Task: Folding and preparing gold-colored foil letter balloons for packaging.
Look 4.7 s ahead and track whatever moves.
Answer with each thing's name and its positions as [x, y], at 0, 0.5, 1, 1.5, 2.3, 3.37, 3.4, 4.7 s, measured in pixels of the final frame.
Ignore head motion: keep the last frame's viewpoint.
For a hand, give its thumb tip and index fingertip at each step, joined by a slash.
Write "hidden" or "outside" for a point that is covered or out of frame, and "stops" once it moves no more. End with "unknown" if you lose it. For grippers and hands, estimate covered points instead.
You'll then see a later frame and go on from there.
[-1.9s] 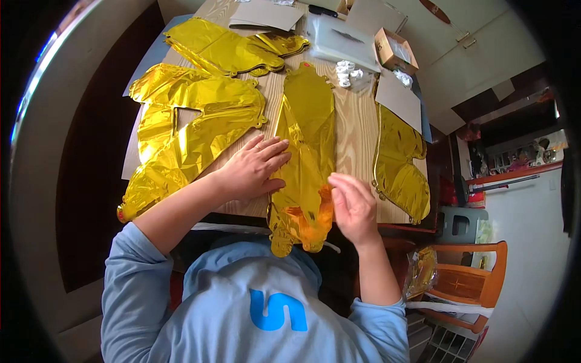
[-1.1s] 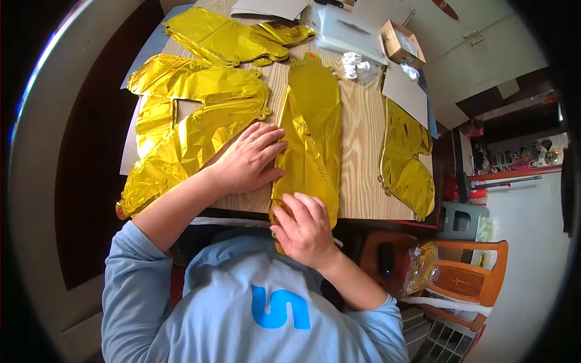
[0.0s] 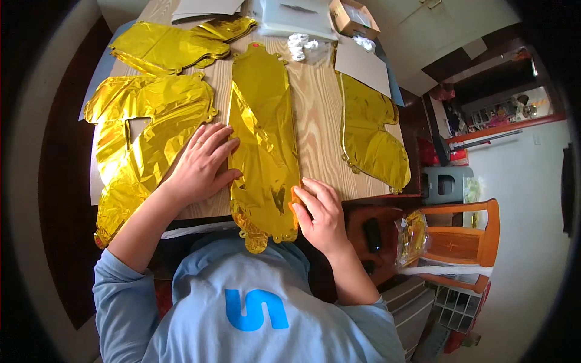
right hand: [296, 206]/[298, 189] [300, 201]/[302, 181] [304, 196]/[300, 178] [295, 179]/[290, 160] [296, 179]/[294, 157] [235, 216]/[230, 191] [235, 216]/[230, 191] [287, 157]/[287, 141]

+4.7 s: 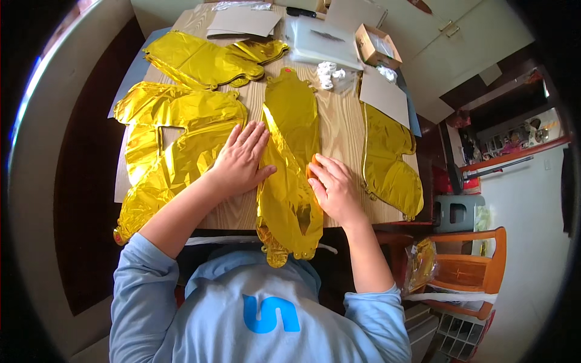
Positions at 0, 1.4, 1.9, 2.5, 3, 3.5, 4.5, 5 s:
folded gold foil letter balloons: [290, 161] [293, 152] [292, 155] [291, 159] [290, 202] [288, 208] [289, 234] [289, 234]
FALL printed packaging card: [385, 95] [388, 96] [390, 96] [391, 121] [295, 160] [296, 165] [294, 188] [291, 187]
left hand: [272, 167]/[266, 129] [291, 203]/[285, 157] unknown
right hand: [312, 180]/[312, 166] [364, 104]/[376, 84] [374, 96]/[373, 98] [425, 167]/[424, 165] [344, 208]/[346, 202] [307, 240]/[303, 231] [322, 239]/[317, 229] [322, 231]/[319, 220]

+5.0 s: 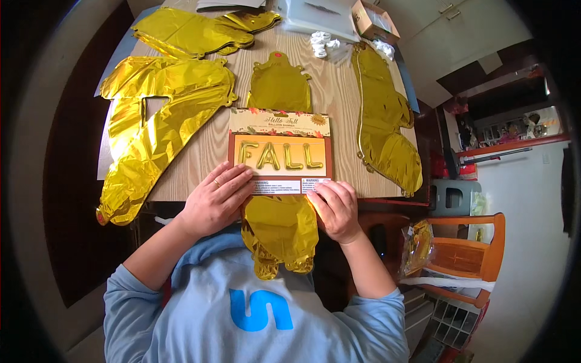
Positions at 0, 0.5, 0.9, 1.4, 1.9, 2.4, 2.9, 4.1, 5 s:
folded gold foil letter balloons: [279, 207] [279, 208] [279, 205] [279, 155] [275, 176] [332, 117] [289, 140] [286, 152] [277, 160]
FALL printed packaging card: [281, 152] [281, 154] [280, 154] [280, 152] [277, 166] [332, 142] [250, 162] [284, 143] [275, 164]
left hand: [243, 205]/[253, 183] [242, 205]/[251, 182] [242, 201]/[247, 185] [269, 211]/[295, 189] [233, 216]/[250, 197] [271, 196]/[252, 143] [266, 187]/[253, 137] [250, 151]/[244, 101] [243, 204]/[253, 175]
right hand: [315, 203]/[312, 192] [315, 203]/[311, 191] [306, 202]/[314, 194] [307, 189]/[321, 174] [282, 219]/[282, 204] [355, 182]/[346, 173] [310, 187]/[300, 179] [321, 201]/[310, 191] [318, 200]/[305, 204]

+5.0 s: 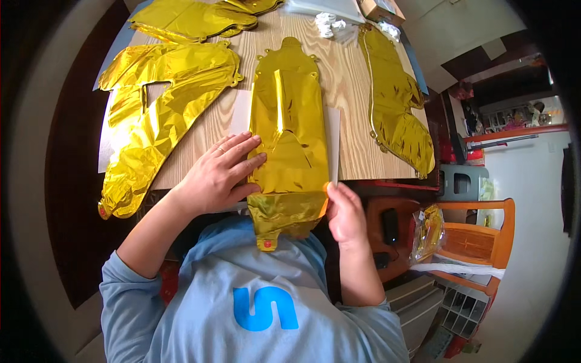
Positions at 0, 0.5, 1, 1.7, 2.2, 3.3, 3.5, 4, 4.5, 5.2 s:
folded gold foil letter balloons: [288, 141] [292, 125] [298, 122] [294, 124] [294, 124] [299, 79] [297, 106] [295, 105] stops
FALL printed packaging card: [286, 145] [294, 140] [298, 138] [294, 141] [295, 141] [298, 110] [297, 123] [297, 125] [300, 127] [295, 127]
left hand: [253, 189]/[263, 157] [257, 190]/[271, 155] [263, 192]/[277, 149] [265, 195]/[274, 167] [260, 194]/[270, 173] [253, 142]/[266, 131] [259, 169]/[269, 154] [256, 175]/[265, 156] [273, 114]/[287, 75] [308, 77]/[321, 44]
right hand: [331, 182]/[318, 187] [341, 174]/[350, 184] [327, 187]/[330, 160] [324, 189]/[327, 163] [325, 187]/[326, 162] [349, 144]/[349, 128] [339, 164]/[338, 147] [281, 189]/[274, 160] [283, 188]/[260, 160] [278, 189]/[257, 162]

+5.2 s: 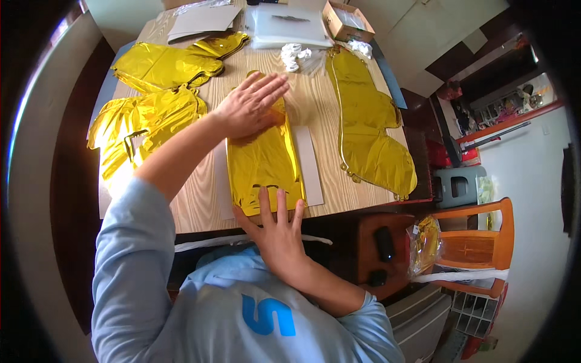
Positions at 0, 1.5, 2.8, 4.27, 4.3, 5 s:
FALL printed packaging card: [268, 171] [270, 179] [268, 184] stops
left hand: [278, 118]/[287, 82] [259, 230]/[273, 207] [255, 219]/[262, 178] [273, 221]/[267, 174] [273, 221]/[267, 174] [270, 219]/[261, 171]
right hand: [259, 229]/[236, 206] [312, 145]/[312, 141] [270, 245]/[269, 206] [252, 200]/[269, 156] [254, 199]/[272, 156] [263, 197]/[281, 152]

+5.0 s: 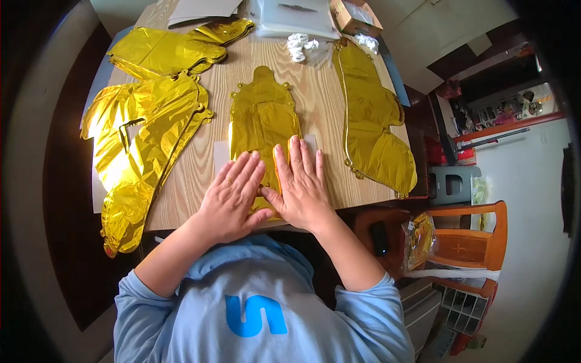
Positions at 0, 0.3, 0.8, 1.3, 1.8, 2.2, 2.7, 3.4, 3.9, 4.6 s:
folded gold foil letter balloons: [265, 141] [263, 145] [265, 144] [271, 144] [266, 161] [266, 129] [265, 138] [266, 145] [268, 154] [267, 154]
left hand: [270, 213]/[261, 164] [261, 195]/[245, 143] unknown
right hand: [263, 190]/[282, 144] [262, 191]/[280, 143] [255, 209]/[274, 161] [252, 216]/[271, 164] [250, 216]/[262, 169] [250, 214]/[265, 167] [267, 245]/[292, 193] [326, 215]/[327, 208] [315, 207]/[311, 214] [310, 196]/[306, 202]

